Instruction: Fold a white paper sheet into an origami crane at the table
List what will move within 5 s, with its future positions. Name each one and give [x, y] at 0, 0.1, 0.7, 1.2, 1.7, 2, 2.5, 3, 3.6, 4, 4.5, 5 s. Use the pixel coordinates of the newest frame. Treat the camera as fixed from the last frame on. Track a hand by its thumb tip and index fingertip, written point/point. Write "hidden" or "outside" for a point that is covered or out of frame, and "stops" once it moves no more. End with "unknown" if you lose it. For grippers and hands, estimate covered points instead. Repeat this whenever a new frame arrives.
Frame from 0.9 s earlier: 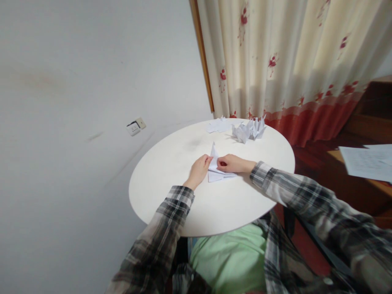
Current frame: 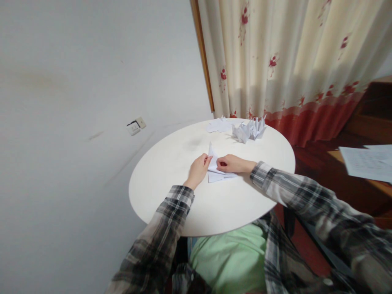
left hand: [211, 157]/[209, 163] [211, 157]/[209, 163] [212, 158]/[209, 165] [212, 159]/[209, 165] [212, 159]/[209, 165] [213, 159]/[209, 165] [212, 160]/[208, 166] [215, 167]/[211, 167] [220, 170]/[218, 163] [222, 173]/[219, 161] [215, 164]/[214, 163] [208, 160]/[210, 162]
right hand: [218, 169]/[221, 169] [218, 169]/[221, 169] [218, 169]/[221, 170] [218, 169]/[221, 169] [218, 169]/[221, 169] [217, 169]/[220, 169] [217, 169]/[220, 170] [217, 168]/[220, 169] [219, 164]/[220, 161] [219, 165]/[219, 158] [220, 163]/[221, 156] [220, 162]/[221, 154]

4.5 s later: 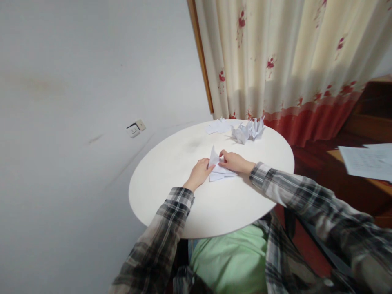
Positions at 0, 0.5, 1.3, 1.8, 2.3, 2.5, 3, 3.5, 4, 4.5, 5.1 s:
left hand: [215, 165]/[213, 164] [208, 161]/[210, 163] [210, 161]/[212, 159] [214, 163]/[213, 158] [213, 161]/[211, 159] [213, 161]/[211, 160] [209, 161]/[211, 162] [210, 161]/[211, 160] [214, 161]/[209, 160] stops
right hand: [220, 164]/[220, 157] [220, 163]/[220, 155] [219, 160]/[218, 156] stops

